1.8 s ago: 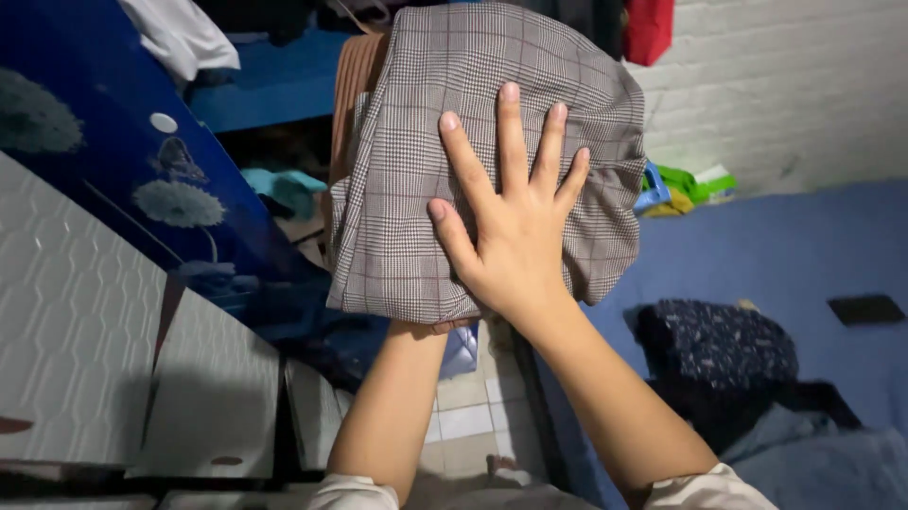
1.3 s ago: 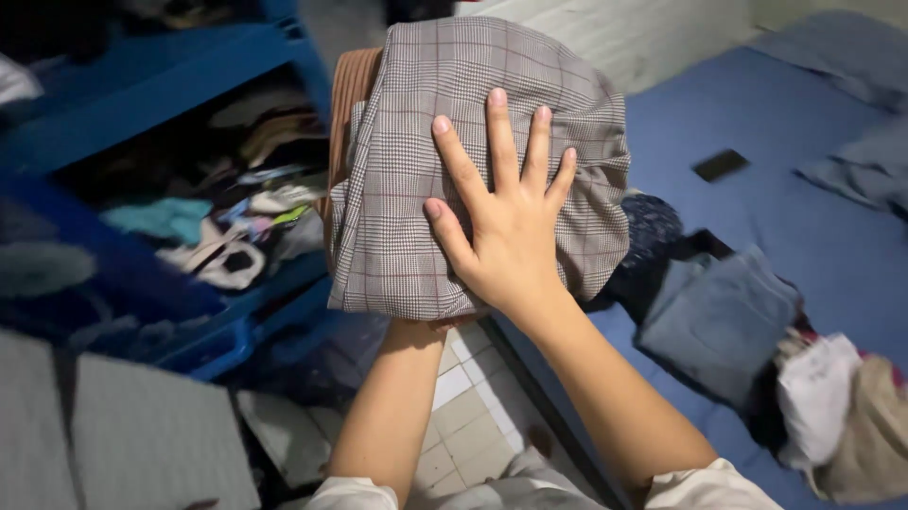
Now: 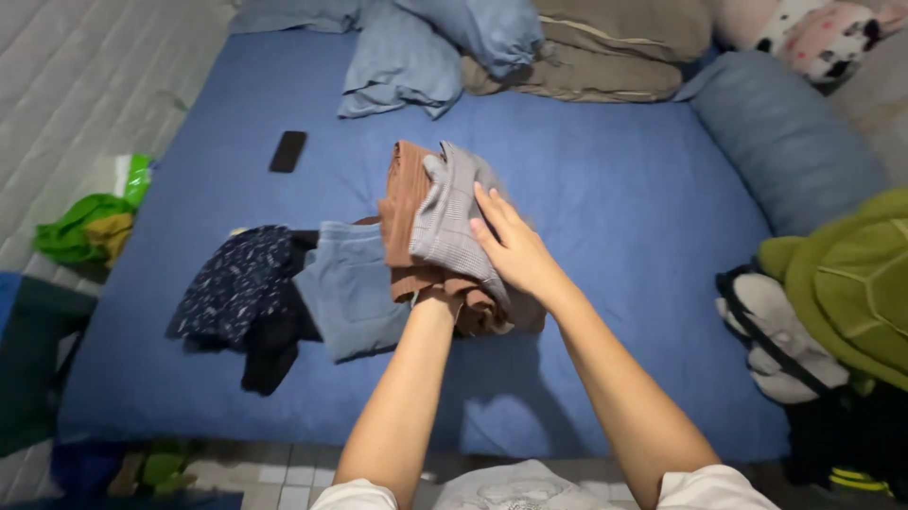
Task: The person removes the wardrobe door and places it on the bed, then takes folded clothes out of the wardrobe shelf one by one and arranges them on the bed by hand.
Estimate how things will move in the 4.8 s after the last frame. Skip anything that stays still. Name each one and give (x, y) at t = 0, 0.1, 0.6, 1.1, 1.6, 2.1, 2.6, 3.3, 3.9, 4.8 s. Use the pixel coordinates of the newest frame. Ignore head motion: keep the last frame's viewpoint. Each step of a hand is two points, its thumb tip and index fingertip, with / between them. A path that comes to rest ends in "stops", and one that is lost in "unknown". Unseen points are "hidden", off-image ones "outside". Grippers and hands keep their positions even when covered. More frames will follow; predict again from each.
folded grey plaid and brown clothes stack: (451, 234) (470, 233) (538, 267) (564, 262) stops
left hand: (432, 206)/(458, 177) (458, 196)/(480, 172) (551, 191)/(554, 186) (538, 200)/(536, 197) (447, 214)/(429, 202) (291, 281)/(273, 265) outside outside unknown
right hand: (474, 224)/(478, 185) (503, 213)/(505, 185) (565, 208)/(557, 198) (545, 221)/(552, 202) (451, 230)/(461, 203) (296, 293)/(295, 249) outside outside unknown

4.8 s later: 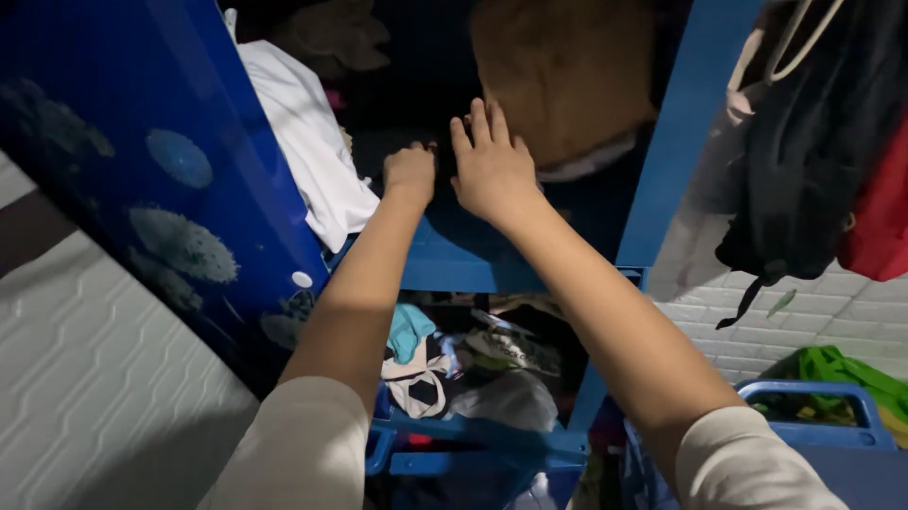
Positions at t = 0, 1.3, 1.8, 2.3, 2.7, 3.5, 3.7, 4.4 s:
folded black and blue clothes stack: (418, 163) (456, 153) (534, 227) (635, 359) (832, 467) hidden hidden hidden
left hand: (422, 181)/(426, 147) (456, 213)/(448, 164) (515, 377)/(468, 208) outside/(679, 429) outside unknown
right hand: (460, 181)/(458, 117) (448, 229)/(437, 220) (527, 247)/(519, 212) (739, 423)/(669, 342) outside unknown

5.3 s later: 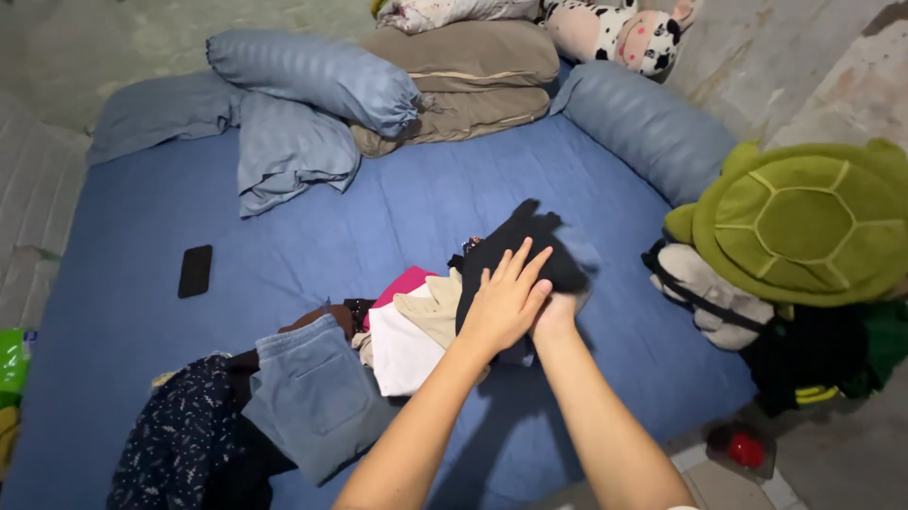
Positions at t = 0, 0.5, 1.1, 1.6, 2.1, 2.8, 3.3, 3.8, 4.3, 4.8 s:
folded black and blue clothes stack: (528, 262) (485, 285) (485, 285) (485, 285) (485, 285) hidden hidden hidden hidden hidden
left hand: (547, 286)/(546, 250) (551, 272)/(540, 236) (465, 282)/(433, 246) (289, 410)/(227, 374) outside unknown
right hand: (566, 259)/(543, 240) (574, 231)/(549, 211) (490, 253)/(459, 231) (316, 369)/(295, 323) outside unknown

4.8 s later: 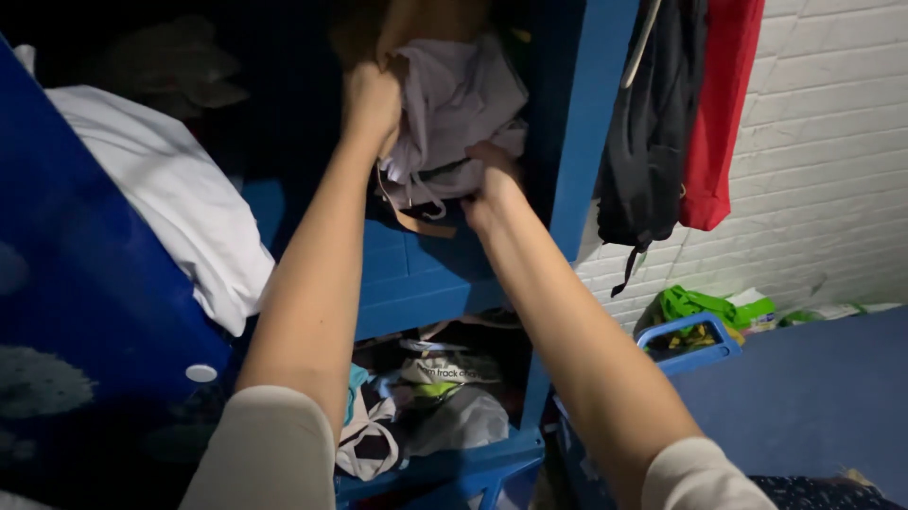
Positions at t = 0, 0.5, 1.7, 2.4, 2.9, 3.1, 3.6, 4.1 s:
folded tan and white clothes stack: (433, 42) (397, 33) (393, 146) (389, 139) (359, 139) (333, 125) (389, 135) (462, 196)
folded pale lilac garment: (454, 120) (425, 111) (429, 258) (429, 258) (429, 258) (429, 258) (429, 258) hidden
left hand: (391, 58)/(389, 71) (371, 64)/(366, 77) (337, 50)/(338, 39) (300, 70)/(302, 53) (252, 108)/(301, 63) (262, 105)/(281, 62) (338, 124)/(312, 91) (493, 195)/(412, 97)
right hand: (470, 147)/(479, 148) (443, 124)/(479, 99) (536, 215)/(543, 191) (506, 113)/(507, 106) (437, 95)/(431, 85) (395, 67)/(389, 54) (358, 117)/(353, 100) (450, 166)/(442, 145)

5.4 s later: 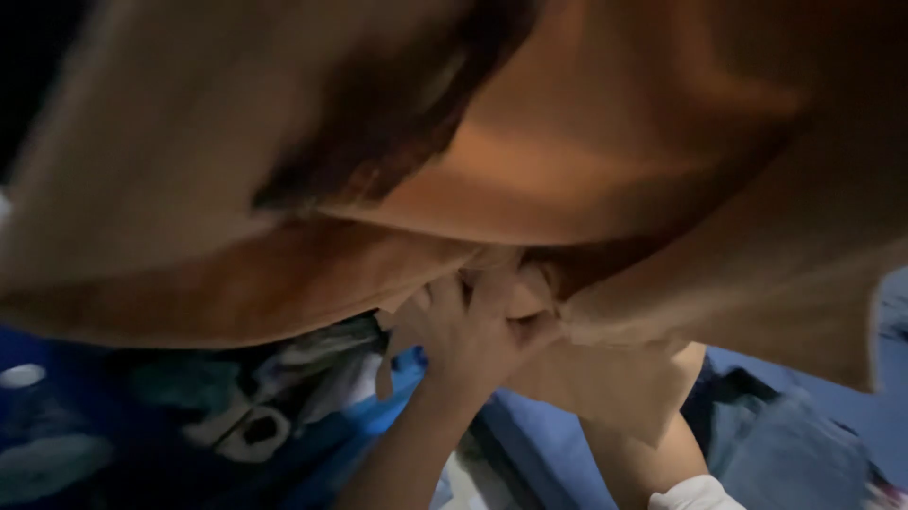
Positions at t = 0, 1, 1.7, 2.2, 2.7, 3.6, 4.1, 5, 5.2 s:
folded tan and white clothes stack: (525, 227) outside outside outside outside outside outside outside outside
left hand: (568, 302)/(515, 230) outside outside outside unknown
right hand: (579, 206)/(560, 172) outside outside unknown

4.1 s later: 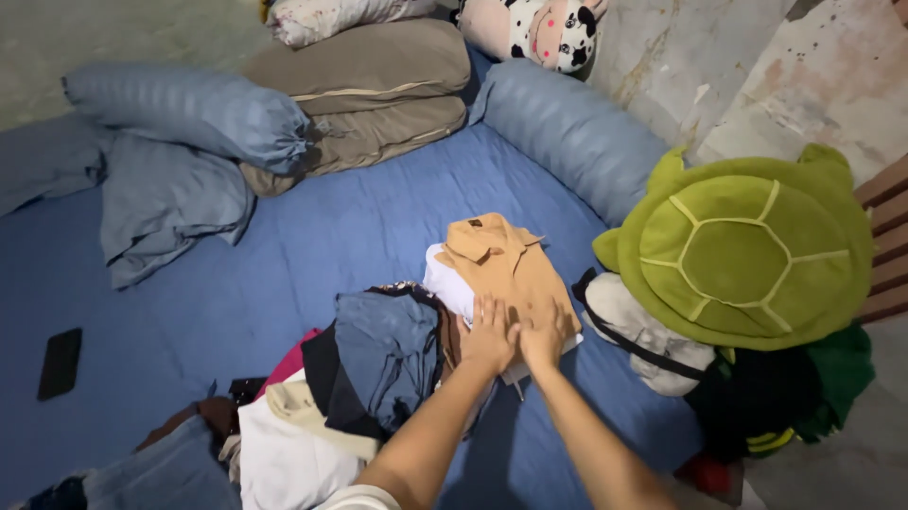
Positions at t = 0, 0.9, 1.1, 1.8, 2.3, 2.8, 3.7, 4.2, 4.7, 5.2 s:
left hand: (517, 328)/(499, 299) (401, 453)/(370, 400) outside/(288, 465) outside unknown
right hand: (527, 323)/(553, 303) (410, 437)/(412, 382) (342, 501)/(335, 441) outside unknown

